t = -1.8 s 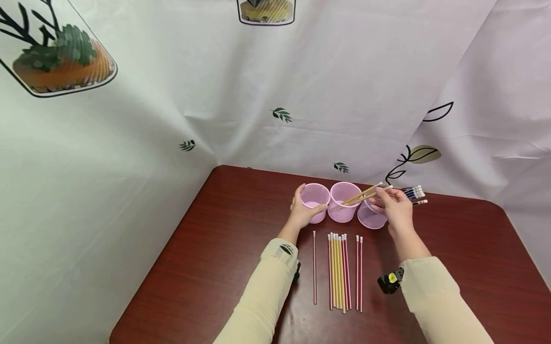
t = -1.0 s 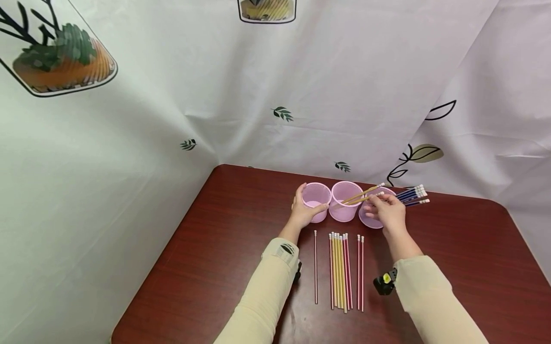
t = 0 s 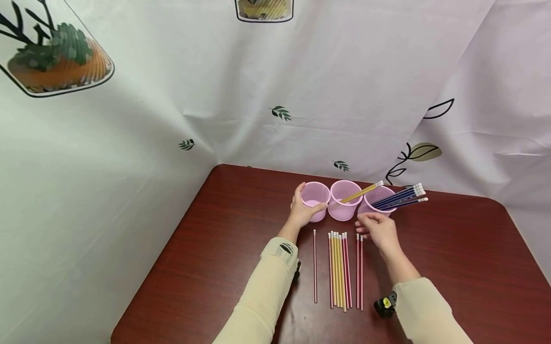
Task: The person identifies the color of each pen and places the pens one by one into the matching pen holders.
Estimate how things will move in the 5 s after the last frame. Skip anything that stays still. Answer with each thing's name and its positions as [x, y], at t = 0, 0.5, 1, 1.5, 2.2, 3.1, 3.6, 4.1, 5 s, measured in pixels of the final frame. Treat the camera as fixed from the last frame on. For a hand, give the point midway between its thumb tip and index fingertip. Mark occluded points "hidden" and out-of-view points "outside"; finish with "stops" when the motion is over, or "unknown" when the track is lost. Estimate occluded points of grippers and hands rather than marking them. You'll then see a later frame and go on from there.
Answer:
yellow pencil: [343, 272] [343, 272] [343, 272] [343, 273] [344, 272] [343, 269] [345, 260] [348, 247] [366, 202]
right hand: [358, 218] [343, 245] [343, 255] [342, 256] [342, 254] [342, 254] [344, 243] [350, 230] [376, 183]

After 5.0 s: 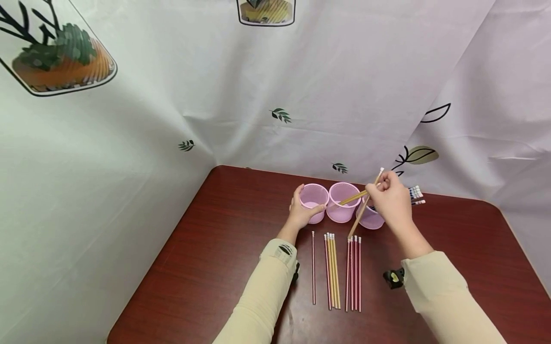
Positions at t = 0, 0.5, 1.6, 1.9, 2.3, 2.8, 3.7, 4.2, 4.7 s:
yellow pencil: [365, 204] [377, 184] [369, 192] [363, 195] [362, 196] [360, 196] hidden hidden hidden
right hand: [375, 185] [391, 172] [384, 185] [378, 189] [377, 191] [375, 195] [338, 241] [333, 252] [337, 254]

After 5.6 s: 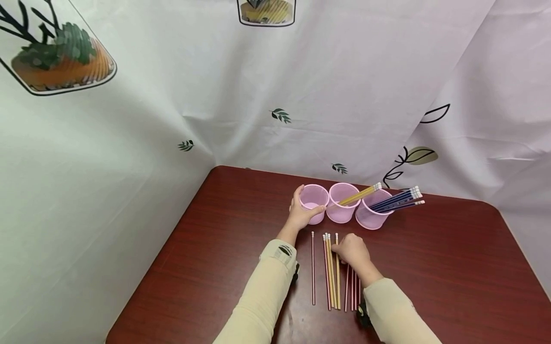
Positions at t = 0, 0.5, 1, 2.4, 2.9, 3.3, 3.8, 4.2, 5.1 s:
yellow pencil: [338, 270] [342, 262] [344, 248] [373, 186] [377, 185] [371, 191] [365, 196] [361, 197] hidden
right hand: [335, 255] [340, 244] [343, 228] [384, 178] [389, 175] [381, 182] [377, 191] [373, 195] [362, 206]

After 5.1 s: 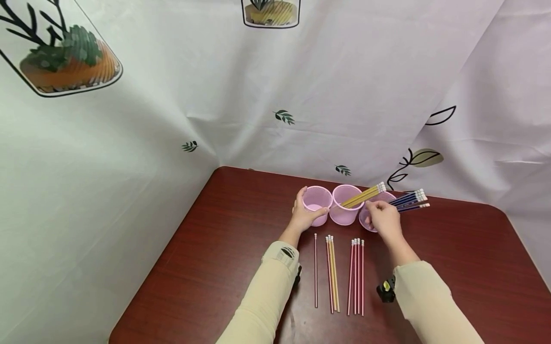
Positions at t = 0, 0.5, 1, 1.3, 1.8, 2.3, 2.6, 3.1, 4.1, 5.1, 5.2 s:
yellow pencil: [335, 273] [335, 273] [335, 273] [336, 273] [337, 273] [339, 270] [342, 264] [344, 253] [358, 211] [374, 190] [374, 191]
right hand: [366, 208] [339, 242] [332, 252] [334, 252] [334, 253] [335, 249] [339, 243] [342, 227] [367, 187] [389, 177] [390, 179]

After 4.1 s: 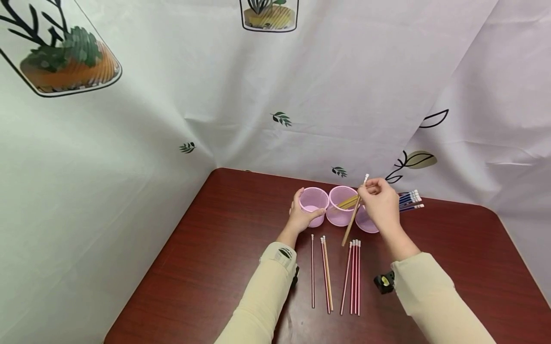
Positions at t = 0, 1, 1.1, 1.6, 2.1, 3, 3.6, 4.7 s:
yellow pencil: [355, 211] [370, 191] [369, 192] [363, 198] [360, 199] hidden hidden hidden
right hand: [363, 188] [385, 178] [385, 180] [379, 191] [374, 196] [370, 197] [328, 248] [328, 254]

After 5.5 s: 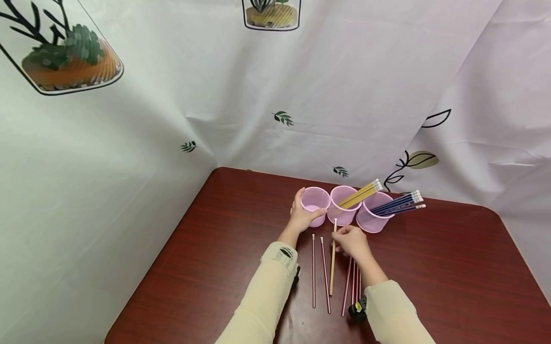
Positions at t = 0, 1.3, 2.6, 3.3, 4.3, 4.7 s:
yellow pencil: [333, 257] [358, 204] [362, 198] [361, 197] hidden hidden
left hand: [313, 199] [313, 200] [312, 200] [312, 200] [313, 255] [317, 260]
right hand: [333, 239] [366, 189] [373, 197] [374, 199] [381, 207] [382, 207]

